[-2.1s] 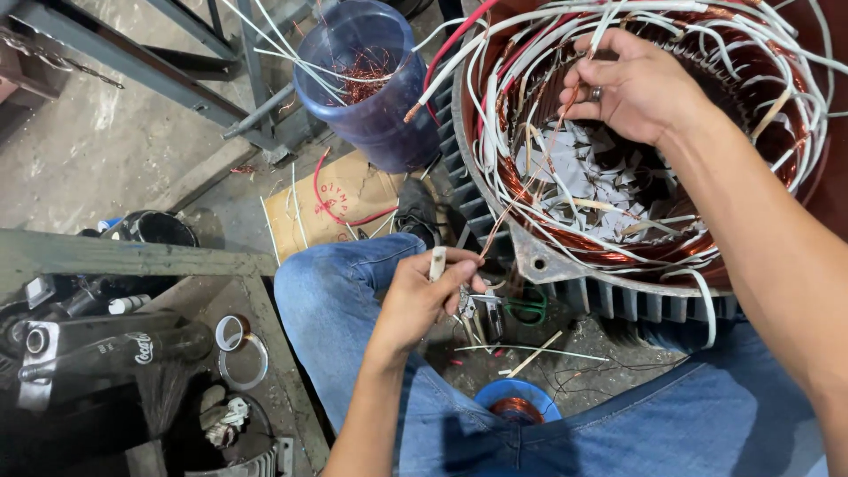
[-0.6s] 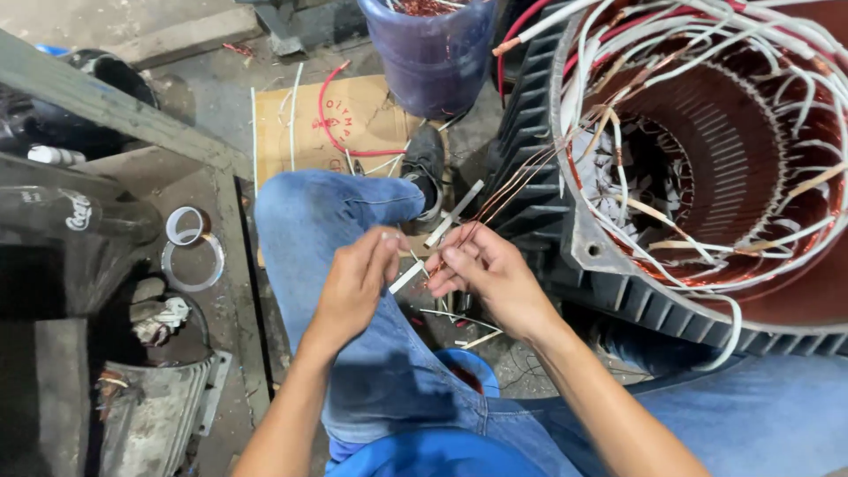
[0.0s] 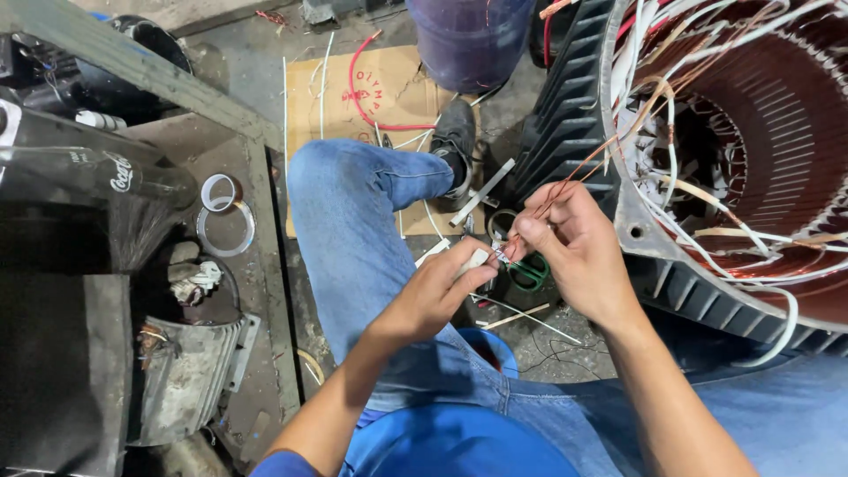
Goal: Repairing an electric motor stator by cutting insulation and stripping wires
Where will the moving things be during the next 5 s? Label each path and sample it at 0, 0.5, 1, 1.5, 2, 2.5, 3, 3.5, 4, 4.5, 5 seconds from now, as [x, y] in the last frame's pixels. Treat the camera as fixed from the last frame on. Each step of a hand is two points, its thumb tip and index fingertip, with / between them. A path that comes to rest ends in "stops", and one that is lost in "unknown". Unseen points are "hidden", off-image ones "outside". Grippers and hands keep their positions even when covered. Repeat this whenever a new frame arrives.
white insulating sleeve: [472, 264] [482, 258] [497, 266] [495, 253] [529, 261] [561, 225] [600, 191] [596, 118] [628, 86] [651, 99] [662, 95]
copper wire strands with white leads: [583, 166] [584, 165] [577, 170] [586, 168] [617, 176] [655, 149] [678, 124] [670, 76] [708, 49] [729, 59] [730, 59]
left hand: [492, 269]/[496, 262] [493, 268]/[492, 255] [509, 273]/[506, 262] [510, 260]/[508, 252] [546, 268]/[543, 267] [586, 226]/[572, 243] [614, 200]/[601, 219] [617, 125]/[590, 144] [642, 105]/[620, 105] [663, 120]/[648, 109] [674, 117]/[653, 104]
right hand: [524, 220]/[529, 202] [527, 217]/[533, 199] [517, 217]/[521, 202] [524, 211]/[504, 225] [574, 190]/[548, 192] [649, 167]/[606, 145] [695, 116]/[673, 109] [726, 68]/[667, 87] [740, 49]/[752, 42] [792, 27]/[808, 14] [802, 21]/outside

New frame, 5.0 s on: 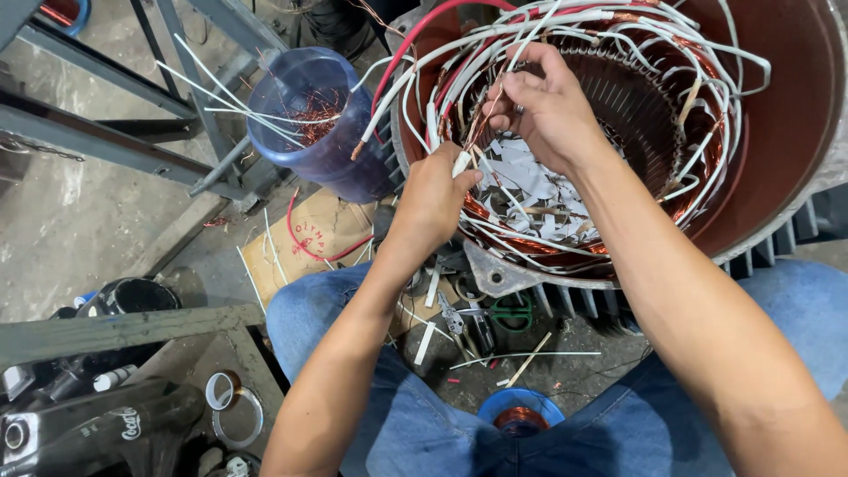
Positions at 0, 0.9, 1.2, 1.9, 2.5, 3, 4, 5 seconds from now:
white insulating sleeve: [460, 164] [483, 143] [487, 144] [507, 107] [498, 114] [500, 117] [508, 93] [524, 87]
copper wire strands with white leads: [482, 122] [496, 118] [501, 116] [477, 261] [454, 258] [459, 245] [464, 250] [475, 226]
left hand: [477, 174]/[460, 171] [497, 149]/[483, 155] [504, 147]/[492, 154] [522, 116]/[510, 105] [508, 124]/[502, 112] [512, 123]/[504, 112] [514, 97]/[505, 94] [531, 77]/[537, 85]
right hand: [504, 81]/[510, 60] [503, 88]/[513, 89] [503, 80]/[514, 80] [513, 97]/[522, 78] [521, 53]/[516, 59] [508, 59]/[531, 52] [512, 56]/[529, 53] [533, 28]/[516, 37]

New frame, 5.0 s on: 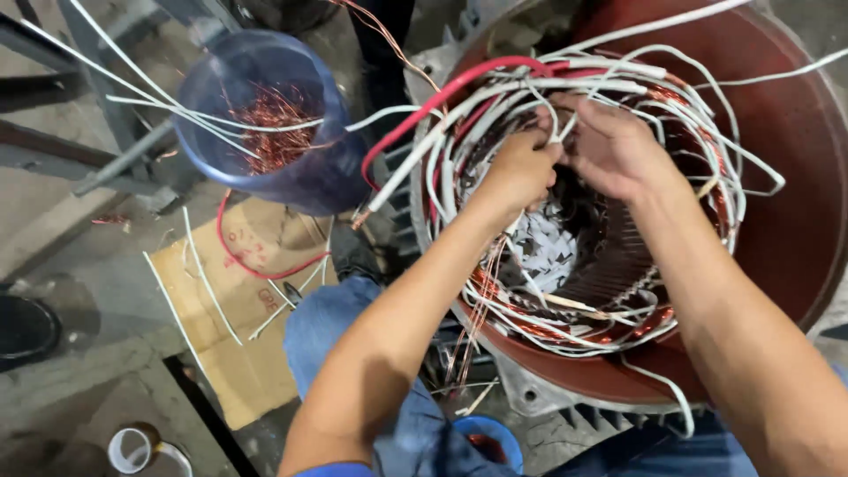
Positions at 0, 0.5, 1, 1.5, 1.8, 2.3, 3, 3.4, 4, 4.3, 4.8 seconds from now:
white insulating sleeve: [546, 150] [543, 134] [529, 153] [518, 169] [512, 178] [538, 155] [579, 114] [572, 106] [555, 104] stops
copper wire strands with white leads: [480, 298] [496, 285] [478, 316] [473, 247] [467, 261] [502, 236] [500, 272] [499, 273] [498, 267] [492, 265] [446, 292]
left hand: [560, 145]/[558, 147] [548, 135]/[556, 139] [536, 142]/[542, 153] [518, 121]/[524, 122] [566, 101]/[565, 115] [576, 93]/[570, 80] [536, 197]/[549, 195] [525, 185]/[534, 190] [523, 187]/[532, 198] [519, 193]/[534, 200] [519, 224]/[507, 197]
right hand: [578, 99]/[551, 98] [560, 99]/[551, 103] [566, 104]/[577, 95] [537, 117]/[554, 106] [568, 97]/[564, 98] [530, 142]/[515, 154] [558, 118]/[555, 140] [533, 167]/[532, 172] [526, 156]/[522, 164] [522, 156]/[516, 173] [517, 158]/[511, 179]

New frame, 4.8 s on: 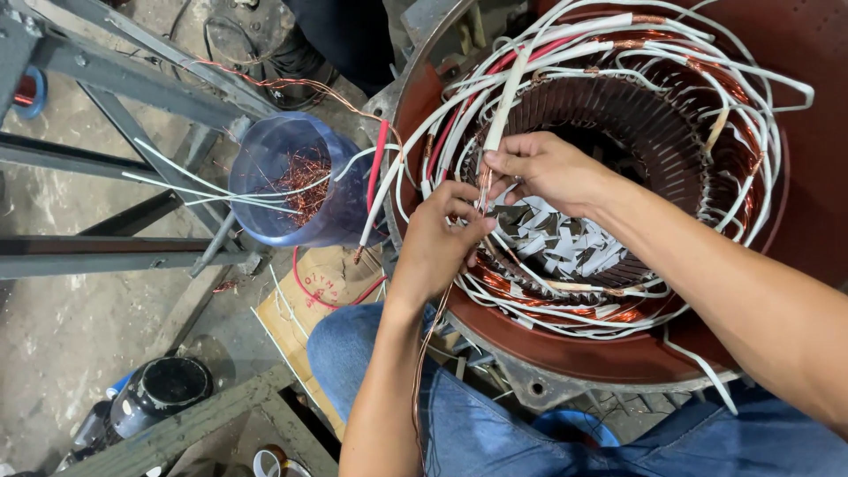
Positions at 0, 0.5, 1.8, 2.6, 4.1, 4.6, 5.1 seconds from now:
white insulating sleeve: [506, 101] [506, 103] [504, 98] [502, 89] [510, 84] stops
copper wire strands with white leads: [444, 298] [444, 290] [460, 283] [467, 272] [498, 277] [510, 276] [482, 274]
twisted copper wire lead: [298, 82] [298, 82] [298, 82] [298, 82] [298, 82] [311, 84] [459, 62]
left hand: [492, 221]/[479, 196] [479, 219]/[485, 200] [485, 213]/[484, 199] [482, 199]/[490, 192] [328, 174]/[338, 174] [399, 177]/[399, 179] [464, 177]/[470, 152]
right hand: [483, 157]/[486, 177] [486, 156]/[489, 176] [485, 191]/[480, 173] [494, 171]/[491, 149] [506, 162]/[494, 159] [510, 160]/[498, 155] [495, 154]/[489, 153]

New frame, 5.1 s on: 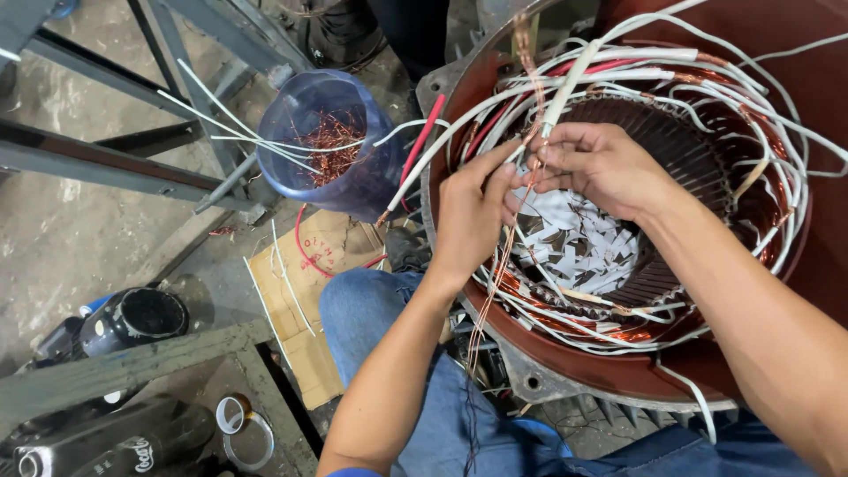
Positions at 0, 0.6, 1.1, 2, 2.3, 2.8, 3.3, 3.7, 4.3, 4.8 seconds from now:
white insulating sleeve: [568, 85] [569, 82] [566, 88] [568, 87] [568, 85] [566, 96] [562, 96] [551, 97] [564, 96] [552, 94]
copper wire strands with white leads: [501, 265] [499, 283] [501, 268] [489, 264] [495, 249] [491, 260] [479, 270] [462, 263] [444, 270] [446, 269]
twisted copper wire lead: [527, 56] [489, 40] [433, 37] [479, 26] [477, 19] [457, 31] [460, 30] [443, 28] [441, 29] [452, 19]
left hand: [509, 167]/[520, 144] [519, 176]/[538, 187] [518, 189]/[540, 188] [527, 162]/[545, 176] [526, 163]/[542, 175] [532, 159]/[540, 173] [538, 156]/[544, 155] [520, 159]/[539, 159] [518, 157]/[539, 158] [521, 150]/[545, 155]
right hand: [540, 154]/[534, 151] [531, 157]/[525, 151] [531, 159]/[520, 152] [537, 148]/[532, 152] [530, 152]/[523, 148] [536, 162]/[530, 160] [536, 165]/[516, 146] [597, 119]/[598, 99] [598, 74]/[611, 72] [595, 63]/[581, 85]

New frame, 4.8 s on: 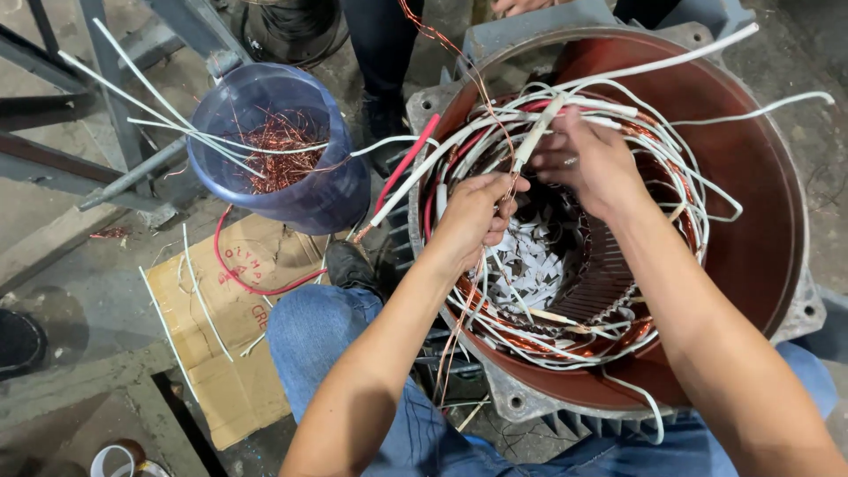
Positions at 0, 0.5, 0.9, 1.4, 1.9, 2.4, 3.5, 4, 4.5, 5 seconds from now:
white insulating sleeve: [538, 130] [548, 138] [540, 154] [544, 144] [659, 324] hidden outside outside outside outside
copper wire strands with white leads: [469, 294] [507, 288] [504, 293] [474, 322] outside outside stops
twisted copper wire lead: [448, 44] [426, 44] [376, 38] [248, 63] [299, 85] hidden outside outside outside outside
left hand: [506, 178]/[526, 184] [491, 165]/[515, 178] [464, 131]/[503, 144] [365, 113]/[427, 112] [394, 175]/[457, 196] unknown
right hand: [571, 108]/[551, 124] [547, 144]/[542, 138] [534, 164]/[531, 155] [550, 141]/[523, 144] [666, 333]/[641, 341] outside outside outside outside outside

